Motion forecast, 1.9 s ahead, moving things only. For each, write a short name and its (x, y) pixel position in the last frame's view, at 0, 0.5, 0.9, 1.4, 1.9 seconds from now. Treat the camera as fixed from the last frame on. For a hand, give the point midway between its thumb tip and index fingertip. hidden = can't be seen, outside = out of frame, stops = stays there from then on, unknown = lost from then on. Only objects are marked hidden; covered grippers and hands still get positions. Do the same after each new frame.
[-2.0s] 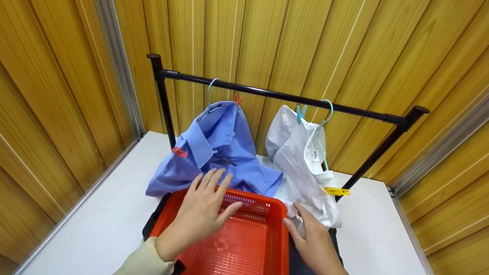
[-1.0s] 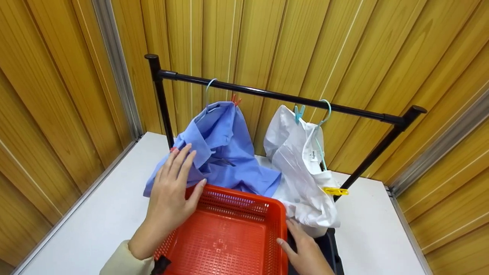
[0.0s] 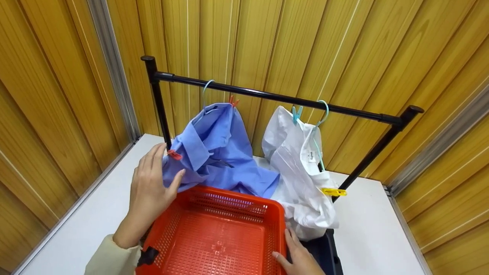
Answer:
left hand: (178, 161) (180, 157) (179, 158) (184, 163) (187, 164)

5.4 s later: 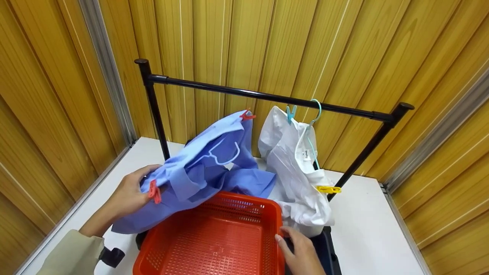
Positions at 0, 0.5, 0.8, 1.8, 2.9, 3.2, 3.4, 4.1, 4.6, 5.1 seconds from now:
blue shirt on a hanger: (199, 170) (199, 173) (203, 175) (207, 180) (210, 185) (211, 186) stops
red clothespin: (248, 116) (249, 125) (254, 132) (261, 153) (265, 166) (267, 169) (268, 173) (270, 180) stops
red clothespin: (155, 192) (154, 202) (157, 208) (159, 222) (159, 230) (160, 232) (161, 234) stops
left hand: (164, 182) (165, 190) (169, 194) (171, 205) (172, 215) stops
right hand: (282, 235) (278, 230) (278, 226) (277, 218) (278, 199) (278, 192) stops

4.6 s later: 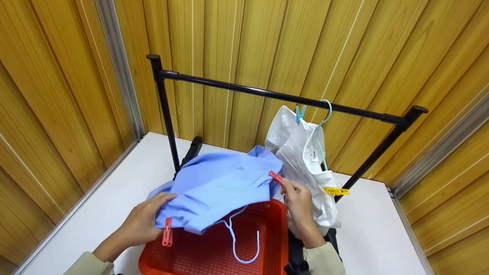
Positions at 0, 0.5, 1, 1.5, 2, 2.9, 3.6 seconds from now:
blue shirt on a hanger: (219, 187) (218, 187) (218, 187) (218, 186) (216, 183) (217, 177) (217, 175)
red clothespin: (277, 178) (277, 178) (279, 178) (279, 181) (280, 185) (279, 190) (279, 196)
red clothespin: (167, 232) (168, 232) (168, 231) (170, 229) (176, 225) (185, 217) (188, 215)
left hand: (179, 213) (178, 213) (181, 213) (181, 212) (186, 211) (192, 204) (193, 201)
right hand: (286, 189) (288, 190) (290, 192) (290, 194) (290, 199) (290, 203) (291, 210)

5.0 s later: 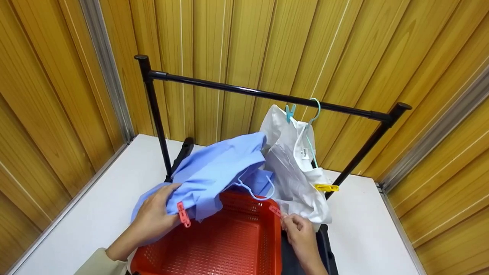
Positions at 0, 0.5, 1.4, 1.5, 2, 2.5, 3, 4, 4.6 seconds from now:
red clothespin: (276, 211) (281, 216) (288, 229) (288, 230) (289, 237) (287, 246) (286, 248) (285, 252) (285, 252)
right hand: (287, 224) (290, 228) (295, 241) (296, 242) (293, 248) (288, 255) (287, 255) (294, 244) (276, 238)

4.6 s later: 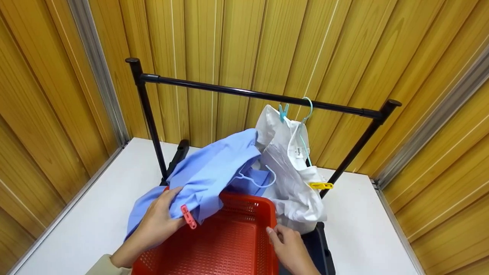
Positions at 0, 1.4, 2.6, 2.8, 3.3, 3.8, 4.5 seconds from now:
right hand: (272, 237) (227, 239) (205, 230) (204, 229) (202, 229) (198, 232) (201, 239)

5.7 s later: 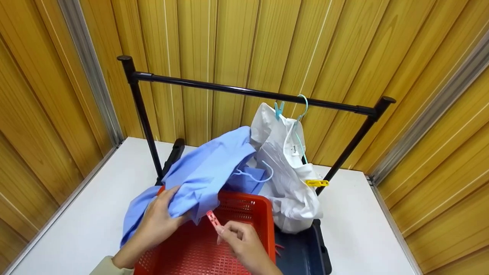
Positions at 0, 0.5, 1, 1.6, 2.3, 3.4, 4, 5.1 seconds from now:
red clothespin: (214, 220) (226, 220) (242, 217) (259, 215) (271, 225) (282, 241) (279, 249) (280, 249)
right hand: (222, 239) (233, 237) (248, 233) (264, 231) (276, 238) (287, 251) (287, 254) (278, 223)

